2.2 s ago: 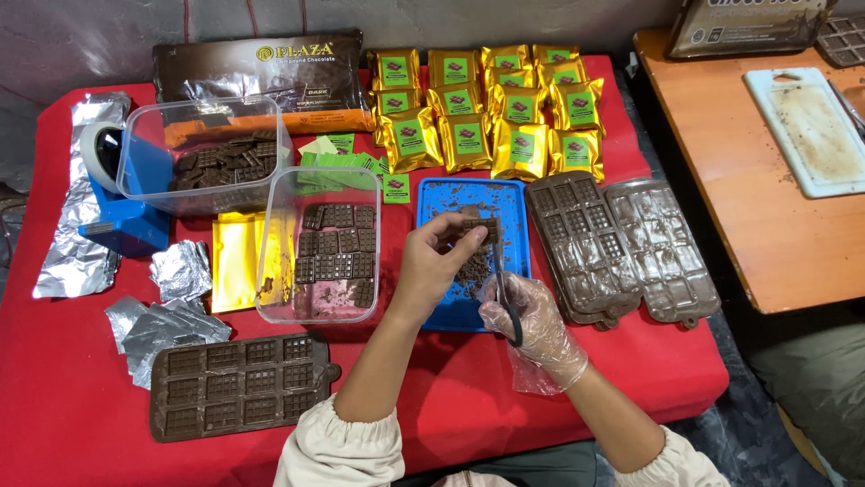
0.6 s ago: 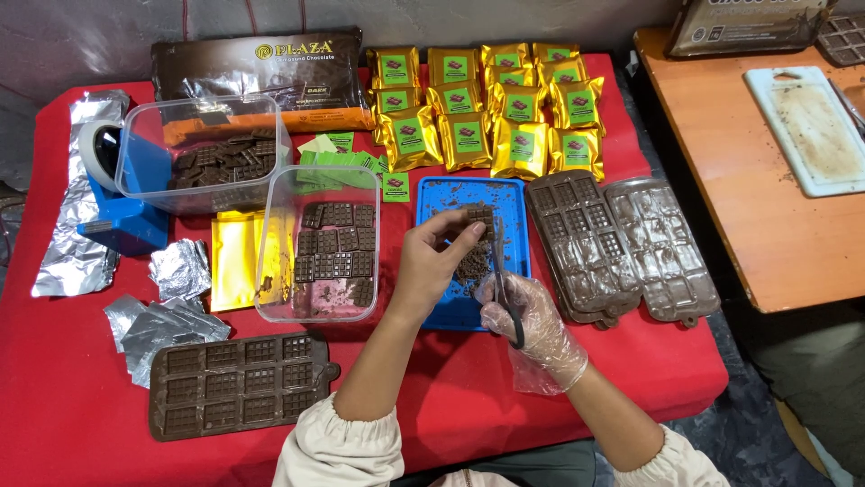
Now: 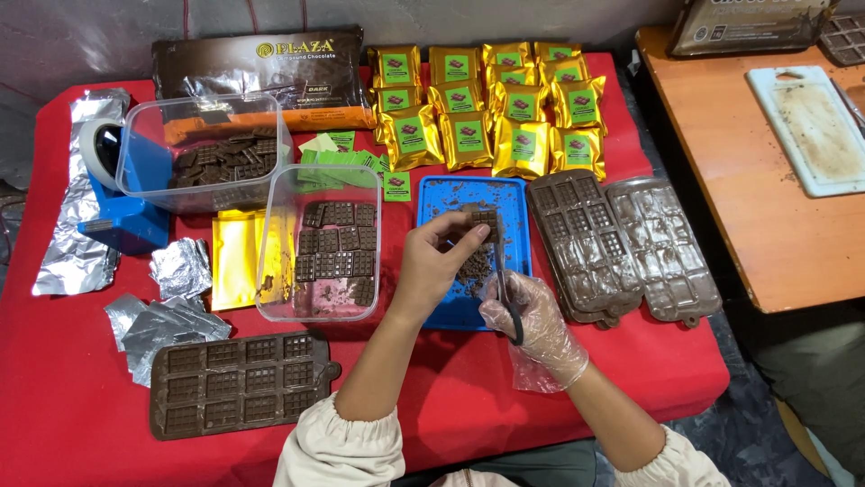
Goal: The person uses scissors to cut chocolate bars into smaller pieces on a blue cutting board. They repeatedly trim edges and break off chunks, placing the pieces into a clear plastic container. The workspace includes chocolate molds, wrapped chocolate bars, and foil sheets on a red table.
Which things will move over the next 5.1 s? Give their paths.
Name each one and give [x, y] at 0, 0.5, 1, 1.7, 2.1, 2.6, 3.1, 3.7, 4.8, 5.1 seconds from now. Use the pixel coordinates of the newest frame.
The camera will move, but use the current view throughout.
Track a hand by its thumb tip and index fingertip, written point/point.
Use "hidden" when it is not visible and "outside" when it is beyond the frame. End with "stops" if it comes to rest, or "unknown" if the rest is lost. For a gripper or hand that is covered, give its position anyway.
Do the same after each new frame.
small chocolate bar: [484, 225] [486, 225] [490, 233] [471, 216] [476, 220] [483, 226] [483, 227] [471, 246] [462, 236] [465, 235]
left hand: [490, 228]/[485, 221] [487, 229]/[483, 223] [491, 235]/[486, 230] [465, 213]/[469, 214] [471, 214]/[469, 205] [482, 223]/[476, 208] [483, 224]/[476, 210] [473, 245]/[467, 230] [459, 237]/[454, 229] [455, 237]/[455, 227]
right hand: [478, 301]/[486, 304] [471, 308]/[485, 305] [478, 302]/[489, 306] [473, 299]/[484, 277] [476, 304]/[480, 288] [475, 306]/[482, 293] [477, 304]/[486, 292] [485, 321]/[481, 313] [479, 304]/[487, 300] [478, 315]/[479, 307]

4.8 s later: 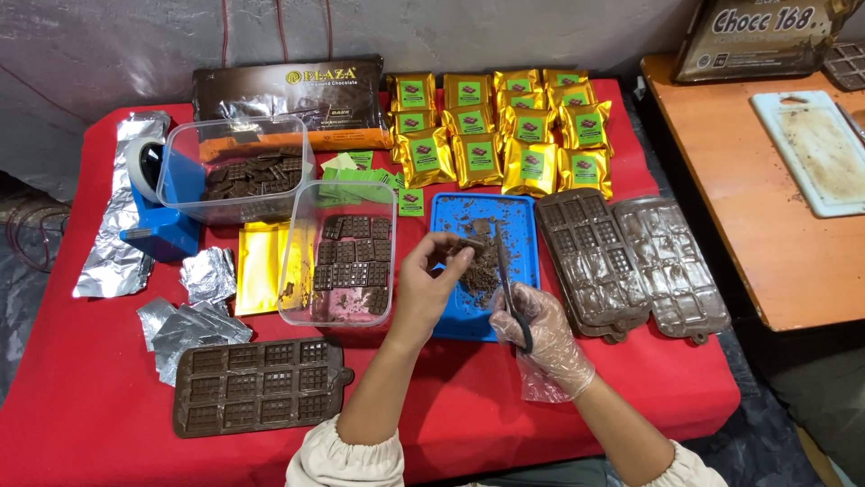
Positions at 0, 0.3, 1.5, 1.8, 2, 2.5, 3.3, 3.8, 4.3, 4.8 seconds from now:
left hand: [469, 248]/[464, 241] [465, 248]/[465, 240] [481, 256]/[472, 236] [480, 253]/[470, 235] [477, 252]/[468, 235] [478, 253]/[472, 245] [480, 253]/[470, 243] [468, 246]/[465, 242] [475, 249]/[476, 255] [478, 252]/[481, 254]
right hand: [487, 312]/[495, 310] [485, 323]/[487, 316] [479, 327]/[488, 325] [476, 324]/[491, 325] [476, 319]/[487, 319] [481, 329]/[487, 319] [476, 325]/[492, 329] [482, 309]/[495, 315] [480, 330]/[486, 322] [480, 326]/[490, 329]

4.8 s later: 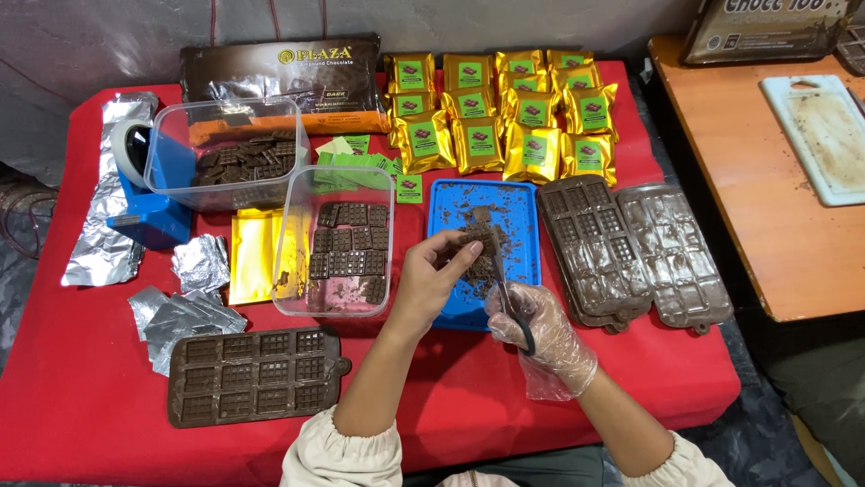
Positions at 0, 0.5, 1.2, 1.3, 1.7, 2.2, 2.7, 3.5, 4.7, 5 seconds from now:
left hand: [479, 242]/[481, 243] [468, 236]/[468, 234] [464, 235]/[460, 222] [466, 236]/[462, 223] [476, 242]/[467, 229] [477, 241]/[465, 226] [469, 241]/[471, 231] [484, 250]/[478, 245] stops

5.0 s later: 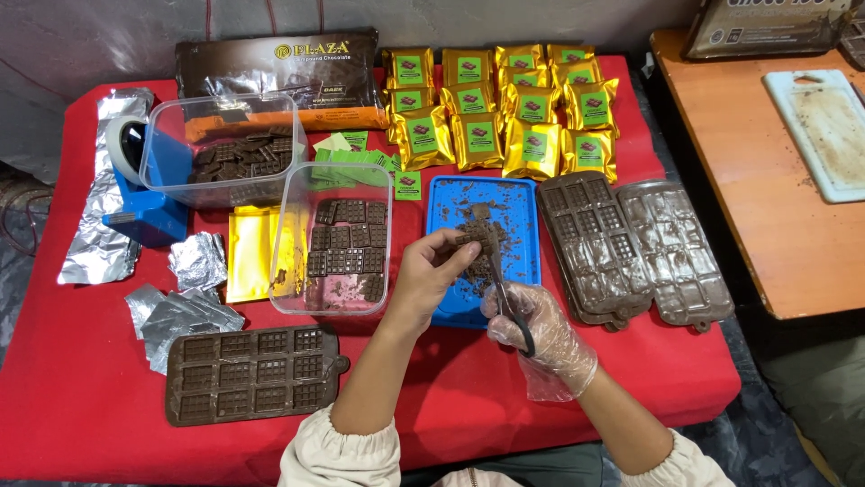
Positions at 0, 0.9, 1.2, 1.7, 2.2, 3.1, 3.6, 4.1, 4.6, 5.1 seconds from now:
black-handled scissors: [503, 300] [504, 294] [515, 283] [506, 292] [505, 298] [519, 315] [517, 324] [519, 334] stops
small chocolate bar: [477, 241] [475, 240] [475, 240] [341, 242] [351, 276] hidden hidden [355, 286] stops
brown silicone chocolate mold: [595, 245] [595, 245] [595, 245] [595, 245] [595, 245] [595, 245] [595, 245] [586, 237] [580, 237] [587, 263]
left hand: [478, 245]/[476, 246] [478, 241]/[475, 243] [480, 245]/[470, 231] [347, 250]/[342, 231] [345, 277]/[344, 264] [411, 232]/[399, 234] [508, 257]/[500, 252] [541, 275]/[543, 269] [522, 259]/[538, 250] [540, 285]/[543, 275]
right hand: [481, 323]/[487, 312] [477, 311]/[491, 314] [478, 296]/[494, 292] [468, 305]/[484, 294] [467, 308]/[481, 295] [529, 348]/[536, 330] [523, 360]/[531, 347] [577, 286]/[616, 241] [557, 276]/[617, 221] [606, 260]/[599, 235]

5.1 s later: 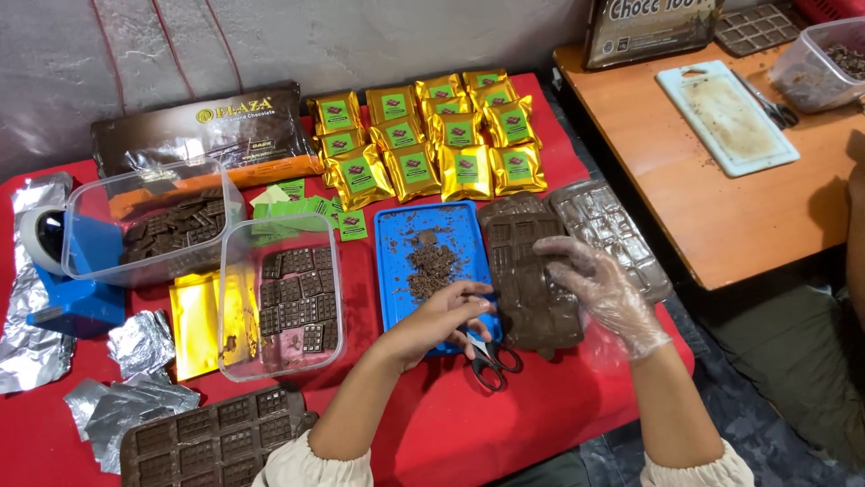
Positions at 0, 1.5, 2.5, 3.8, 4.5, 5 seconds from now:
brown silicone chocolate mold: [530, 273] [444, 255] [433, 246] [452, 254] [540, 263] [532, 260]
left hand: [488, 304]/[492, 293] [417, 246]/[418, 229] [421, 250]/[423, 233] [420, 258]/[401, 220] [428, 263]/[428, 238] [420, 260]/[427, 244]
right hand: [543, 270]/[533, 247] [458, 276]/[464, 215] [445, 267]/[463, 226] [508, 225]/[508, 206] [554, 240]/[559, 226] [532, 232]/[536, 224]

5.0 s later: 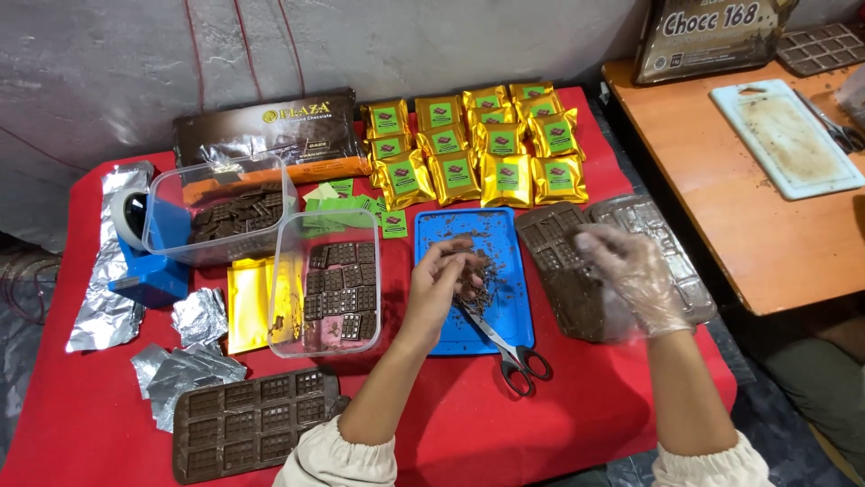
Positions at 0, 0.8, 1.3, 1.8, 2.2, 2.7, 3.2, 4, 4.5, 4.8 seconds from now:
black-handled scissors: [514, 356] [514, 356] [507, 354] [511, 349] [495, 307] [496, 302] [489, 331] stops
small chocolate bar: [462, 248] [477, 262] [462, 251] [451, 244] [449, 244] [448, 276] [448, 273] [460, 281] stops
left hand: [460, 258]/[467, 244] [474, 258]/[476, 254] [462, 248]/[464, 248] [448, 245]/[453, 251] [446, 245]/[453, 245] [455, 278]/[456, 278] [447, 276]/[450, 276] [457, 280]/[455, 280] [460, 283]/[458, 286] [461, 285]/[457, 288]
right hand: [572, 239]/[577, 232] [488, 271]/[485, 273] [505, 377]/[505, 331] [529, 380]/[515, 348] [484, 333]/[487, 298] [476, 320]/[483, 291] [472, 354]/[474, 334] stops

